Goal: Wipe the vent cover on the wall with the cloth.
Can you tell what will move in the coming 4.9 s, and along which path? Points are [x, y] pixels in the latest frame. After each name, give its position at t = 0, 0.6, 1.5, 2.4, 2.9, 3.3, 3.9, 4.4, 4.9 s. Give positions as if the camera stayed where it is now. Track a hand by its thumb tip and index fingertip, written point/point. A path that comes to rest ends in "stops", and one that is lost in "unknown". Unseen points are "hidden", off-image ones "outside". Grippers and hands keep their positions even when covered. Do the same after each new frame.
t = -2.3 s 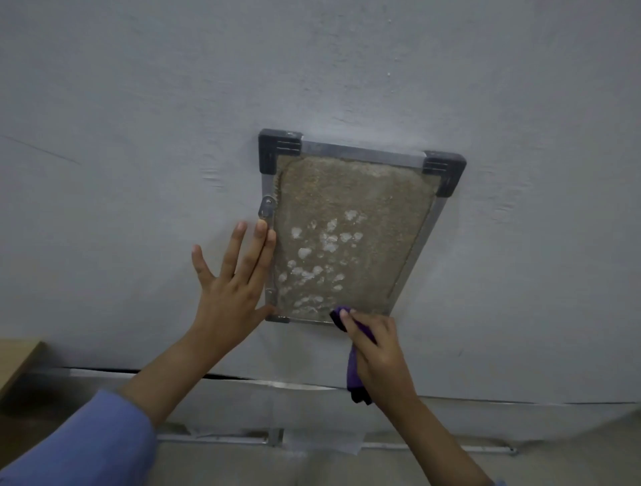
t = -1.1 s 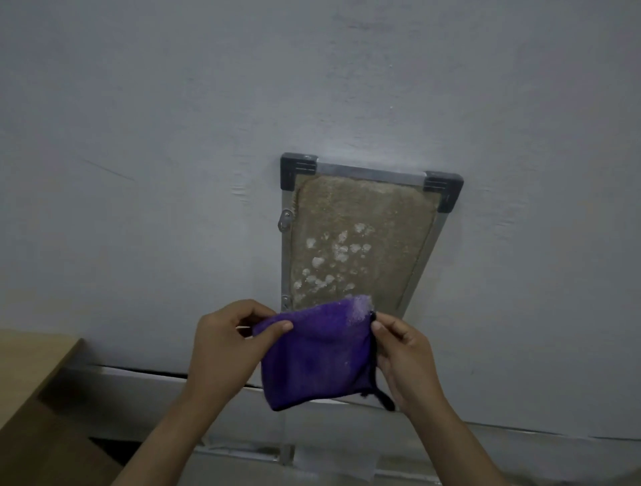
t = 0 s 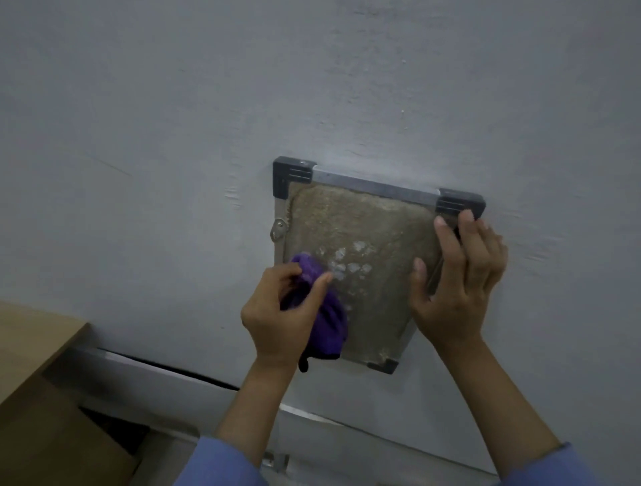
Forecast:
purple cloth with black trim: [322, 316] [311, 300] [301, 289] [260, 271] [263, 282] [261, 274] [269, 272] [264, 277] [260, 283]
left hand: [326, 273]/[302, 269] [366, 315]/[318, 262] [316, 281]/[321, 259] [288, 271]/[298, 248] [289, 292]/[304, 272] [288, 282]/[309, 275] [281, 291]/[314, 282] [276, 293]/[307, 285] [261, 306]/[300, 292]
right hand: [421, 252]/[443, 220] [419, 252]/[438, 220] [420, 252]/[434, 222] [428, 250]/[456, 208] [435, 238]/[463, 187] stops

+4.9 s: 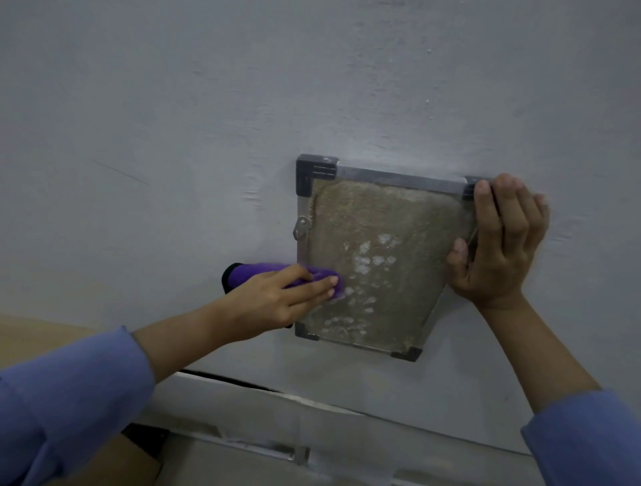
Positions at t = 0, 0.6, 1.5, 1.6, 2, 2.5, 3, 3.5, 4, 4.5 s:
purple cloth with black trim: [283, 283] [286, 288] [279, 326] [275, 326] [285, 335] [290, 347] [289, 329] [295, 331] [302, 314] [271, 313]
left hand: [285, 305]/[325, 289] [295, 309]/[323, 295] [285, 332]/[304, 315] [289, 325]/[304, 313] [303, 337]/[316, 329] [298, 357]/[316, 338] [303, 329]/[312, 315] [308, 323]/[314, 308] [303, 302]/[310, 284] [291, 324]/[305, 315]

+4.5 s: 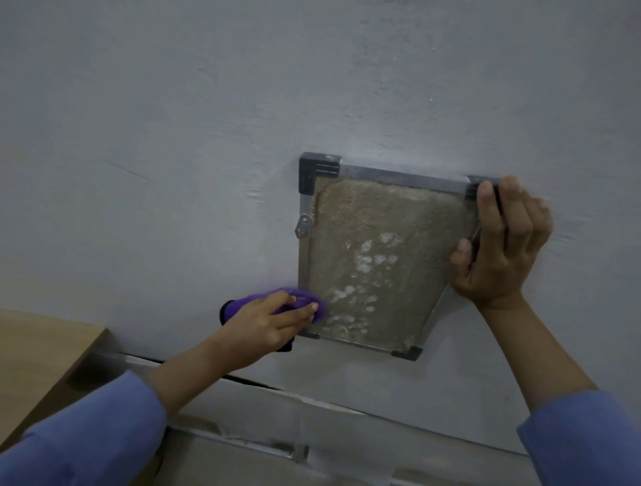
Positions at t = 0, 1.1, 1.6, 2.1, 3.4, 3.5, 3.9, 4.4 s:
purple cloth with black trim: [272, 311] [309, 245] [296, 262] [304, 249] [316, 252] [308, 259] [315, 250] [304, 255]
left hand: [292, 321]/[306, 313] [340, 252]/[343, 222] [322, 270]/[338, 257] [332, 251]/[353, 237] [340, 257]/[364, 244] [326, 271]/[354, 257] [341, 248]/[367, 238] [331, 257]/[354, 248]
right hand: [464, 230]/[487, 179] [464, 230]/[487, 180] [465, 230]/[487, 181] [455, 230]/[485, 172] [429, 287]/[484, 220] [427, 286]/[483, 218] [427, 287]/[482, 217] [435, 294]/[486, 218]

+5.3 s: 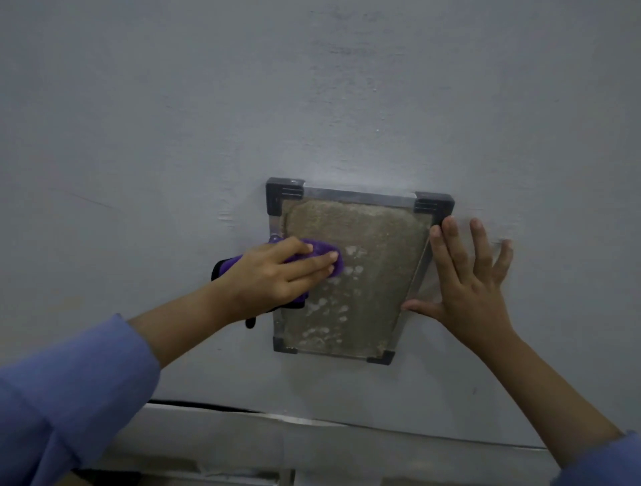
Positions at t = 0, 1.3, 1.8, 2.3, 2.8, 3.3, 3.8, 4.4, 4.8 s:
purple cloth with black trim: [280, 271] [303, 264] [305, 285] [320, 292] [317, 294] [325, 298] [305, 299] [309, 309] [309, 308]
left hand: [298, 276]/[327, 266] [330, 261]/[352, 253] [327, 293]/[348, 281] [341, 279]/[357, 269] [334, 304]/[357, 286] [340, 291]/[360, 276] [322, 297]/[341, 282] [323, 298]/[337, 286] [318, 295]/[328, 282]

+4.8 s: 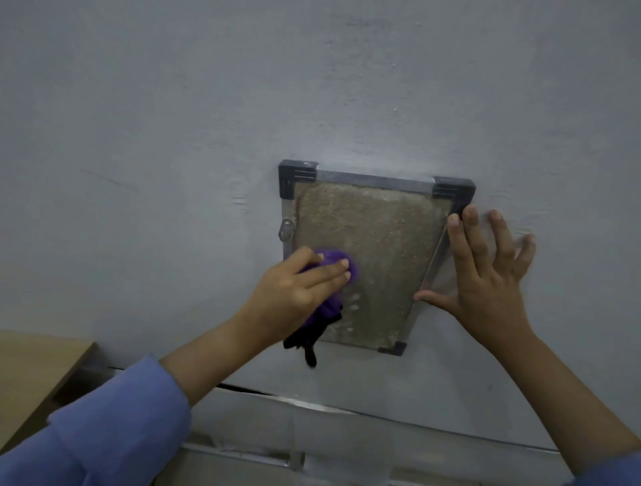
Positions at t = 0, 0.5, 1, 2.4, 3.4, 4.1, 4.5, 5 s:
purple cloth with black trim: [320, 294] [321, 361] [347, 383] [345, 307] [348, 318] [339, 329] stops
left hand: [329, 281]/[340, 268] [324, 306]/[335, 297] [359, 326]/[361, 310] [286, 288]/[285, 219] [289, 303]/[295, 225] [288, 303]/[294, 224] [285, 303]/[291, 225] [286, 308]/[291, 241]
right hand: [415, 288]/[456, 213] [393, 299]/[422, 243] [352, 350]/[350, 332] [312, 308]/[343, 281] [340, 316]/[342, 291] [332, 331]/[320, 312] [333, 333]/[324, 304] [327, 323]/[322, 305]

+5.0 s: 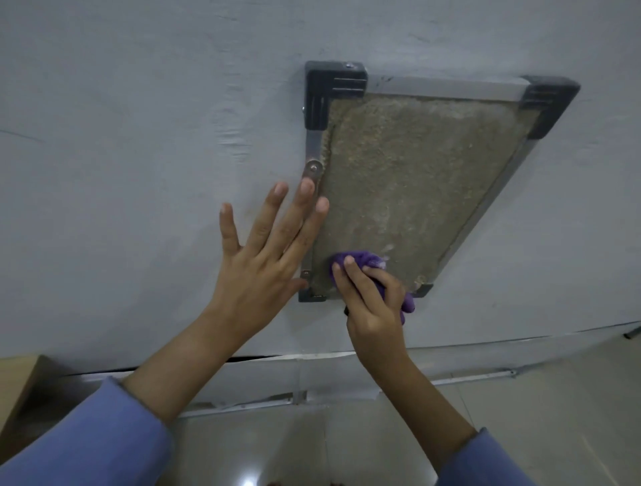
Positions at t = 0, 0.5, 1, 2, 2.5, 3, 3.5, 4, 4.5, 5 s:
purple cloth with black trim: [369, 282] [364, 293] [394, 290] [400, 266] [399, 248] [371, 269] [366, 285] [362, 305] [356, 301] [395, 285]
left hand: [302, 274]/[316, 191] [305, 275]/[305, 184] [301, 274]/[305, 183] [301, 273]/[307, 183] [307, 267]/[308, 183] [295, 269]/[309, 185] [307, 280]/[308, 222] [297, 283]/[308, 220] [299, 279]/[309, 220] [297, 287]/[307, 220]
right hand: [355, 282]/[345, 263] [355, 294]/[341, 273] [381, 291]/[383, 269] [402, 263]/[405, 236] [396, 246]/[393, 218] [356, 269]/[349, 249] [351, 291]/[349, 267] [341, 310]/[341, 286] [333, 305]/[330, 282] [362, 285]/[381, 263]

